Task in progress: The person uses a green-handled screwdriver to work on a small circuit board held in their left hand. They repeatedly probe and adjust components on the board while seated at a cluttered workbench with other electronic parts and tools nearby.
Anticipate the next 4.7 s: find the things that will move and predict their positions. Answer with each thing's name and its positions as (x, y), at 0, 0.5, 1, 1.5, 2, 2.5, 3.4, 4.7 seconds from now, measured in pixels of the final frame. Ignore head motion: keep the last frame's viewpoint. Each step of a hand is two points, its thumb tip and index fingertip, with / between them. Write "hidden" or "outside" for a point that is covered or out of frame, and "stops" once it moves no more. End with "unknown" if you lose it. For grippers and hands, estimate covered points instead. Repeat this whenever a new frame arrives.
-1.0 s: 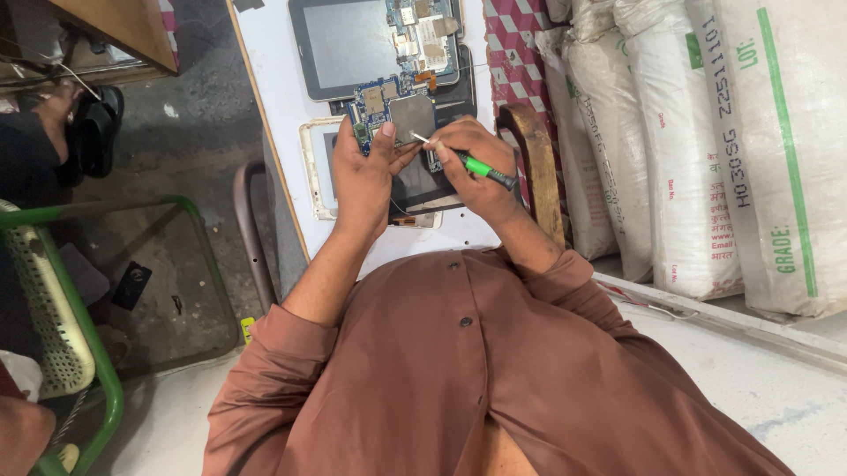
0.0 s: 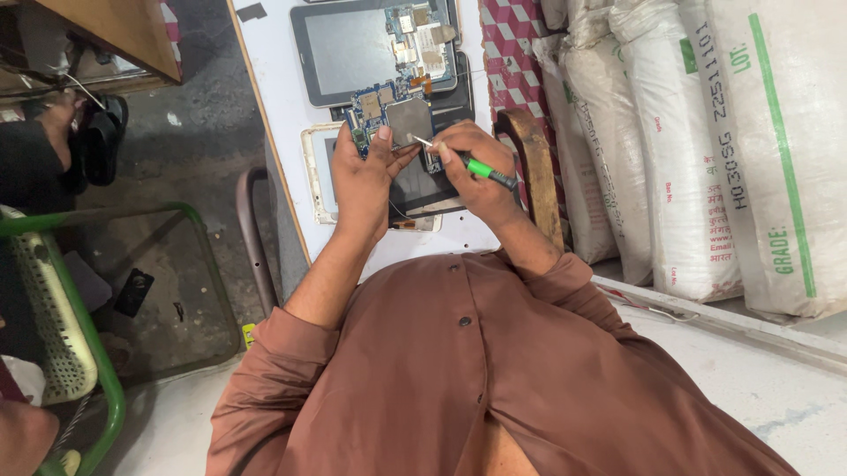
blue circuit board: (394, 116) (424, 138) (437, 156) (433, 151) (438, 203) (439, 153) (396, 144) (399, 129)
green-handled screwdriver: (472, 164) (509, 155) (492, 168) (496, 160) (511, 195) (498, 201) (474, 190) (462, 172)
left hand: (383, 128)/(383, 117) (413, 156)/(406, 144) (405, 180)/(408, 178) (402, 184)/(409, 195) (398, 170)/(402, 163) (396, 177)/(410, 152) (375, 134)/(387, 135) (378, 126)/(385, 111)
right hand: (439, 152)/(439, 150) (485, 144)/(475, 114) (445, 170)/(450, 148) (450, 166)/(461, 116) (462, 198)/(462, 197) (470, 175)/(471, 173) (452, 182)/(444, 164) (434, 166)/(433, 153)

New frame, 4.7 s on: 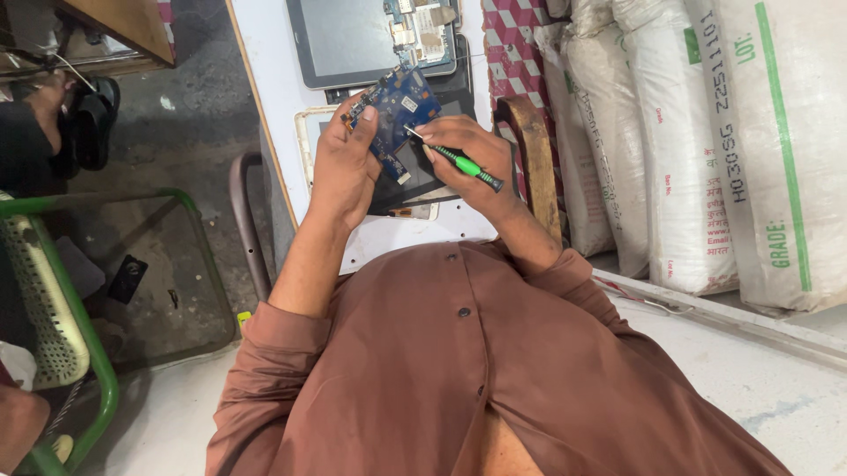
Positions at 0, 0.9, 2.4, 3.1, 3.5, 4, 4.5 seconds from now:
blue circuit board: (394, 114) (393, 114) (395, 112) (391, 111) (379, 103) (378, 102) (384, 107)
green-handled screwdriver: (458, 159) (461, 155) (459, 164) (455, 165) (432, 200) (444, 185) (464, 161)
right hand: (430, 151)/(428, 138) (431, 147)/(432, 138) (432, 152)/(429, 134) (429, 158)/(423, 139) (409, 182)/(404, 166) (416, 165)/(410, 149) (433, 145)/(423, 128)

